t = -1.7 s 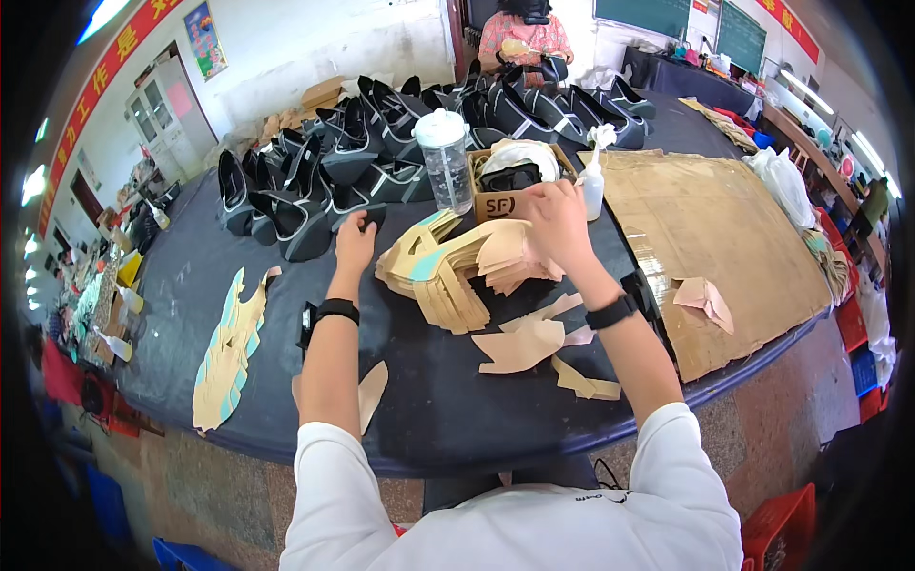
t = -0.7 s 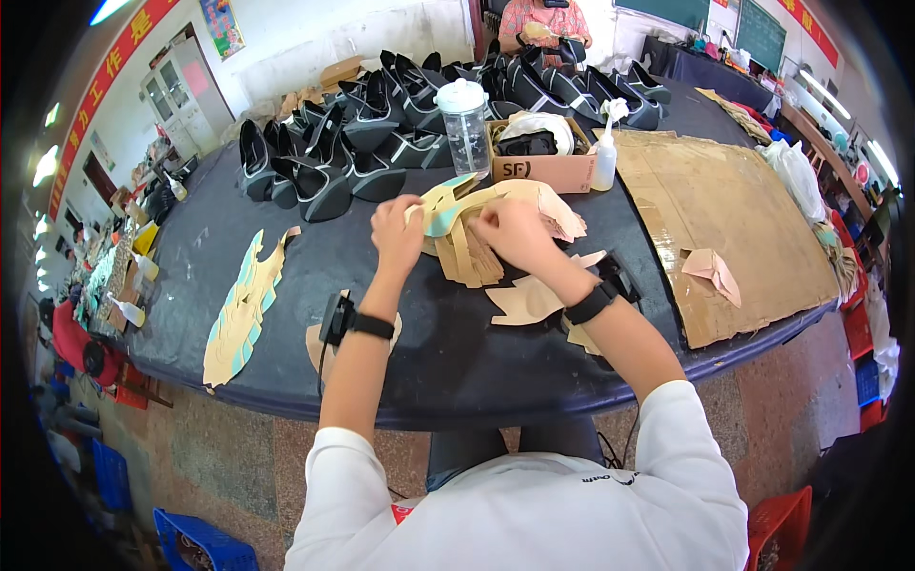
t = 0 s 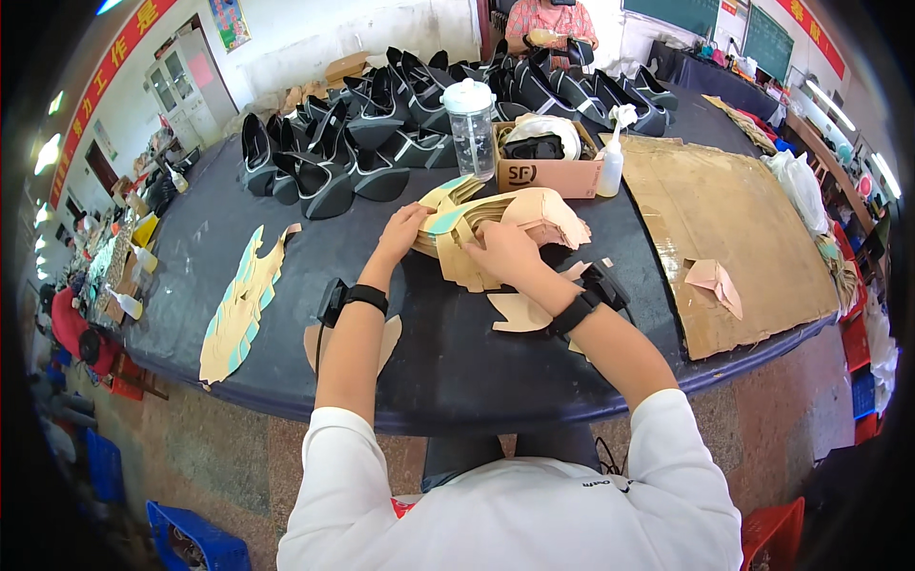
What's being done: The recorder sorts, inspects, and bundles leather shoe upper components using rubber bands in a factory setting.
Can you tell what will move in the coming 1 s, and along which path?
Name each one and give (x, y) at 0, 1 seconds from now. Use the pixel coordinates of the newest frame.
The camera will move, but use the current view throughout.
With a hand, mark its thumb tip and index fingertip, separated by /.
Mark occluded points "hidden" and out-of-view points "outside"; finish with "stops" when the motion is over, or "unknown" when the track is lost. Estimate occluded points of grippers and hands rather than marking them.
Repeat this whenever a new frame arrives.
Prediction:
left hand: (424, 212)/(430, 210) (447, 197)/(438, 204)

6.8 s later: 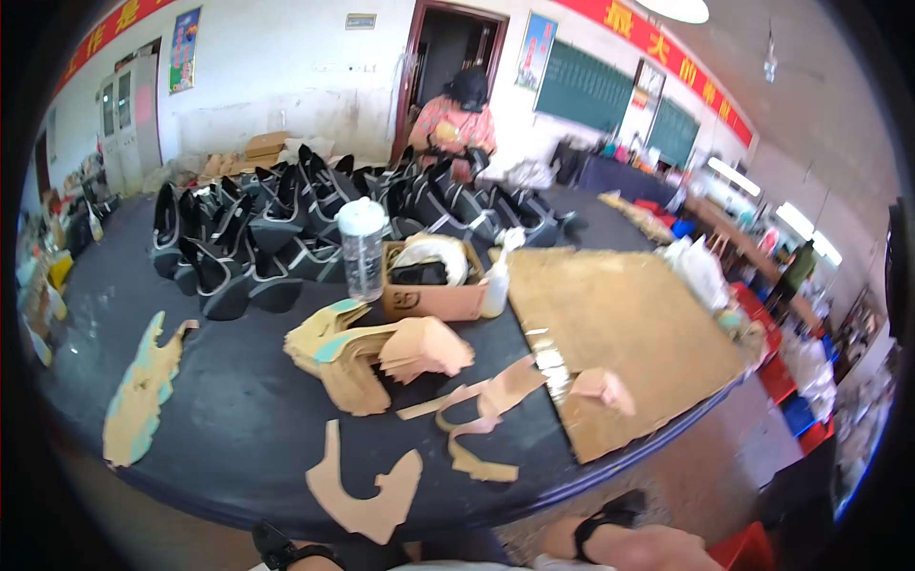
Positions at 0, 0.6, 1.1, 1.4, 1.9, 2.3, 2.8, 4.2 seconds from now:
narrow beige leather strap: (436, 404) (436, 404) (440, 401) (464, 392) (357, 450) (294, 426) (317, 457) (346, 488)
narrow beige leather strap: (472, 457) (472, 457) (448, 465) (430, 470) (394, 480) (364, 462) (388, 467) (448, 436)
right hand: outside (551, 509)/(525, 507) (411, 430)/(409, 412) (413, 405)/(412, 403) (360, 442)/(348, 425) (356, 447)/(368, 432) (396, 461)/(393, 459) (400, 504)/(391, 494)

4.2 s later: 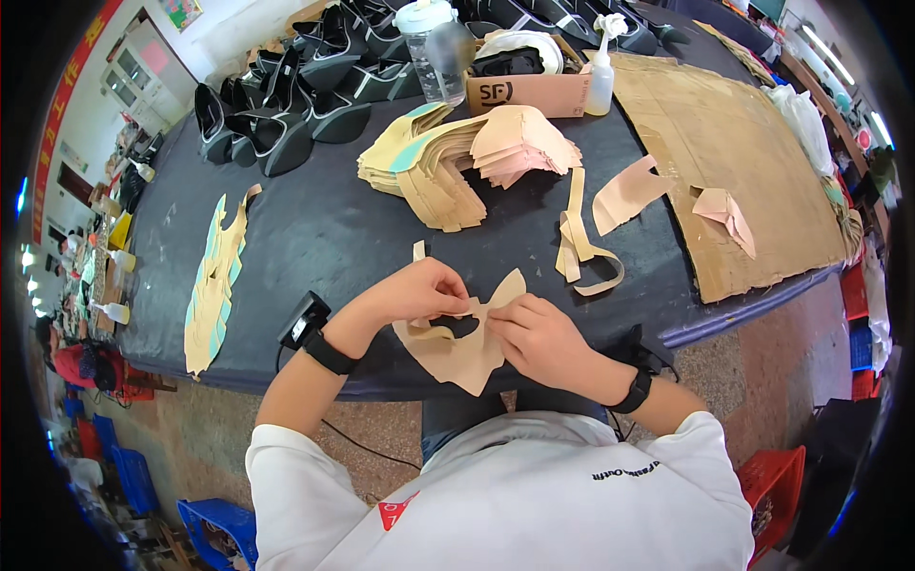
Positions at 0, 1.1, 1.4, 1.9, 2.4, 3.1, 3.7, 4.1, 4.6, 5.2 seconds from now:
beige U-shaped leather upper: (463, 360) (460, 358) (455, 358) (469, 349) (426, 383) (427, 384) (425, 376) (426, 375) (426, 373) (433, 325)
pinkish leather heel piece: (628, 194) (628, 194) (628, 194) (631, 186) (575, 269) (532, 247) (542, 255) (539, 249) stops
narrow beige leather strap: (440, 323) (428, 324) (430, 304) (420, 296) (406, 310) (421, 325) (432, 322) (433, 320) (434, 317) (415, 289)
left hand: (469, 307)/(461, 310) (464, 309)/(459, 311) (398, 306)/(378, 312) (447, 386)/(470, 361) (362, 357)/(393, 345) (467, 282)/(463, 285) (477, 281)/(469, 284) (478, 284)/(467, 285) (480, 286)/(466, 284) (421, 341)/(442, 326)
right hand: (504, 338)/(494, 326) (496, 335)/(483, 316) (498, 344)/(490, 324) (621, 230)/(605, 208) (610, 261)/(594, 253) (524, 293)/(514, 279) (528, 309)/(520, 284) (523, 313)/(518, 291) (504, 299)/(499, 283) (535, 264)/(536, 257)

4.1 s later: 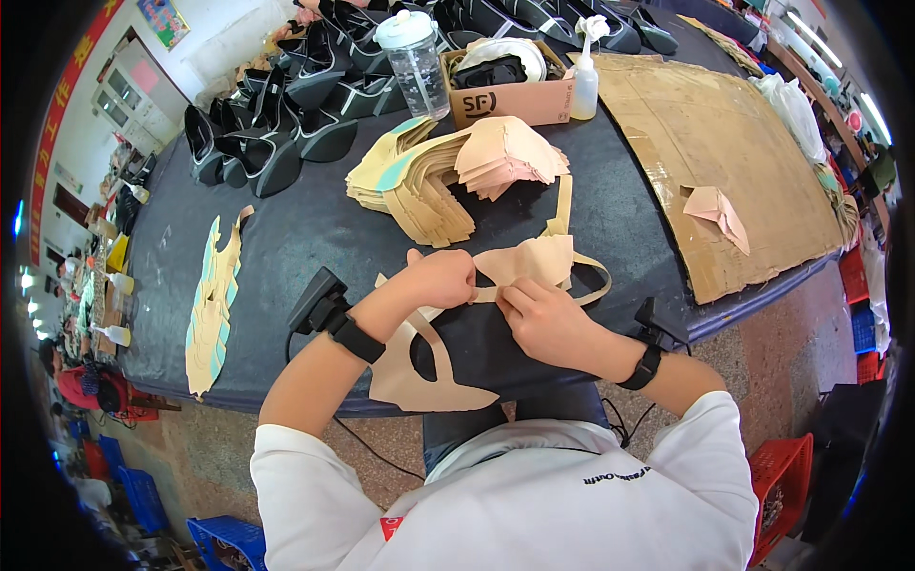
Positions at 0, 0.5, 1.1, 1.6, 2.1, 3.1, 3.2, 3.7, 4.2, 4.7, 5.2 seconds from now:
beige U-shaped leather upper: (422, 391) (422, 389) (426, 342) (382, 161) (395, 169) (385, 167) stops
pinkish leather heel piece: (529, 261) (528, 259) (525, 255) (514, 143) (493, 156) (508, 145) stops
narrow beige leather strap: (427, 335) (429, 333) (407, 308) (408, 204) (400, 208) (400, 208) (400, 208) (400, 208) (400, 208) (400, 208) hidden
beige U-shaped leather upper: hidden hidden hidden hidden hidden (256, 346) (298, 334) (334, 376) (473, 342) (532, 315) (701, 231)
beige U-shaped leather upper: hidden hidden hidden hidden hidden (250, 350) (292, 340) (334, 379) (457, 337) (464, 305) (479, 343)
beige U-shaped leather upper: hidden hidden hidden hidden hidden (257, 345) (299, 333) (334, 376) (370, 380) (354, 383) (354, 383)
left hand: (471, 298)/(460, 299) (473, 300)/(459, 298) (416, 358)/(436, 342) (375, 136)/(379, 141) (376, 148)/(373, 144) (314, 349)/(274, 337) (359, 357)/(315, 329) (341, 414)/(334, 389) (424, 341)/(449, 348) (433, 295)/(458, 294) (426, 292)/(452, 289)
right hand: (517, 324)/(510, 303) (497, 312)/(491, 296) (526, 276)/(526, 269) (507, 116)/(501, 118) (456, 152)/(455, 143) unknown

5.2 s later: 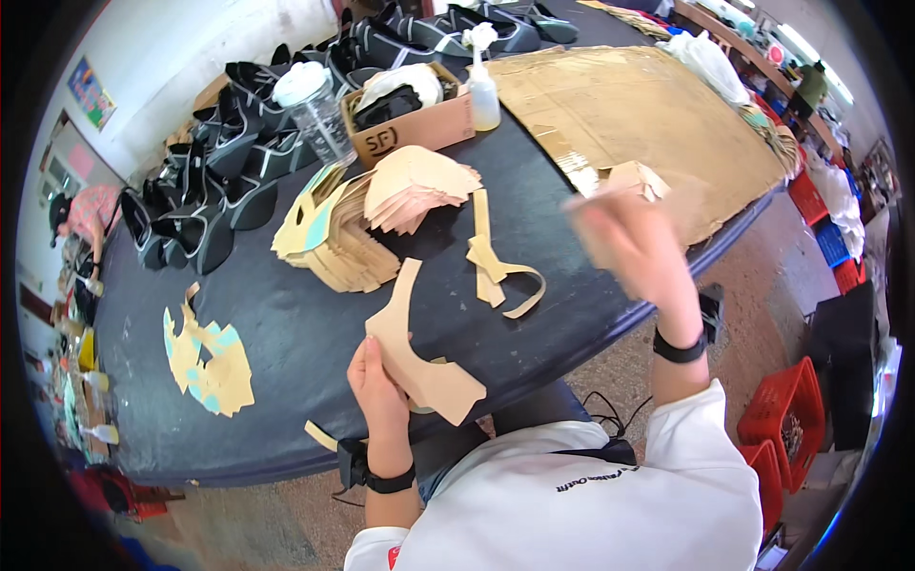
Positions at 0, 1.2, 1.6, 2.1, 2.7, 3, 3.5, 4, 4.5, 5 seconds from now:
narrow beige leather strap: (486, 257) (486, 257) (486, 257) (486, 257) (483, 255) (522, 223) (515, 378) (496, 340) (414, 371) (423, 365)
narrow beige leather strap: hidden hidden hidden hidden hidden hidden hidden (577, 254) (494, 228) (502, 233)
beige U-shaped leather upper: (622, 211) (581, 258) stops
beige U-shaped leather upper: (423, 375) (421, 374) (363, 413) (347, 432) stops
beige U-shaped leather upper: (323, 437) (323, 437) (453, 463) (559, 301) (440, 367) (471, 380) (458, 382) stops
left hand: (367, 337)/(392, 327) (366, 333)/(394, 324) (263, 381)/(271, 361) (323, 422)/(318, 405) (415, 353)/(404, 301) (434, 368)/(422, 333) (491, 382)/(439, 324) (478, 379)/(487, 381) (403, 375)/(442, 357) (447, 384)/(453, 365)
right hand: (598, 215)/(606, 233) (398, 483)/(389, 472) (477, 474)/(479, 459) (541, 361)/(539, 297) (501, 287)/(482, 269) (547, 236)/(538, 213) (533, 380)/(507, 365) (593, 248)/(582, 222) (515, 198)/(517, 198) (487, 276)/(494, 258)

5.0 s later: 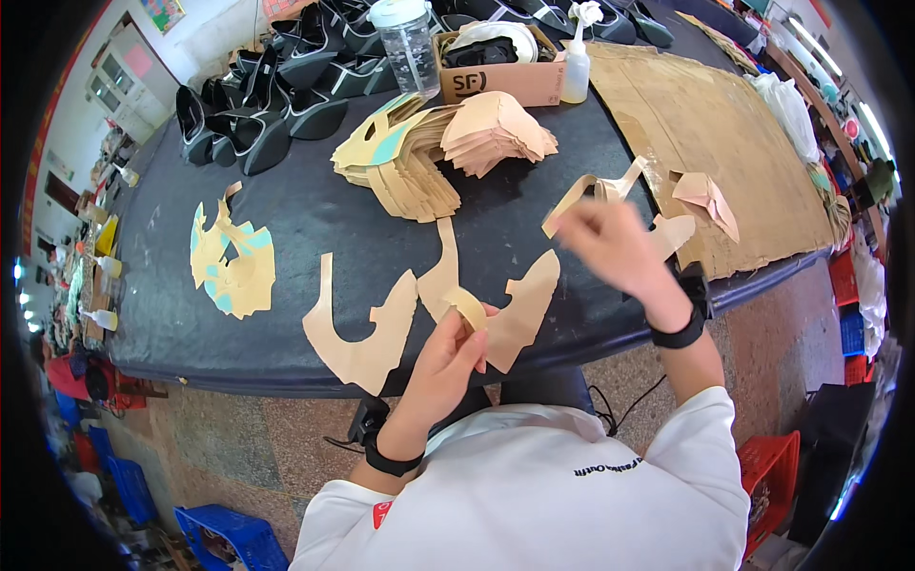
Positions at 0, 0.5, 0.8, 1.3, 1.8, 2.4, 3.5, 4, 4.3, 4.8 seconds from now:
narrow beige leather strap: (466, 305) (496, 337) (514, 342) (476, 304) (473, 273) (463, 273) (449, 267) stops
narrow beige leather strap: (572, 196) (572, 196) (572, 196) (572, 196) (572, 196) (572, 196) (516, 285) (525, 315) (587, 225) (556, 226)
narrow beige leather strap: (572, 196) (572, 196) (572, 196) (572, 196) (572, 196) (572, 196) (509, 296) (487, 332) (445, 362) (339, 325)
beige U-shaped leather upper: (500, 334) (500, 334) (500, 334) (500, 334) (503, 334) (500, 339) (464, 314) stops
left hand: (484, 331)/(493, 314) (493, 351)/(491, 344) (521, 375)/(527, 369) (518, 337)/(522, 333) (489, 280)/(489, 283) (492, 282)/(490, 283) (519, 305)/(499, 245) (490, 330)/(496, 337) (464, 353)/(470, 355) (338, 330)/(352, 325)
right hand: (550, 236)/(560, 222) (514, 316)/(506, 317) (512, 293)/(495, 255) (489, 279)/(463, 235) (544, 294)/(533, 283) (528, 314)/(512, 293) (536, 312)/(515, 297) (551, 321)/(542, 305) (599, 222)/(591, 227) (536, 251)/(540, 222)

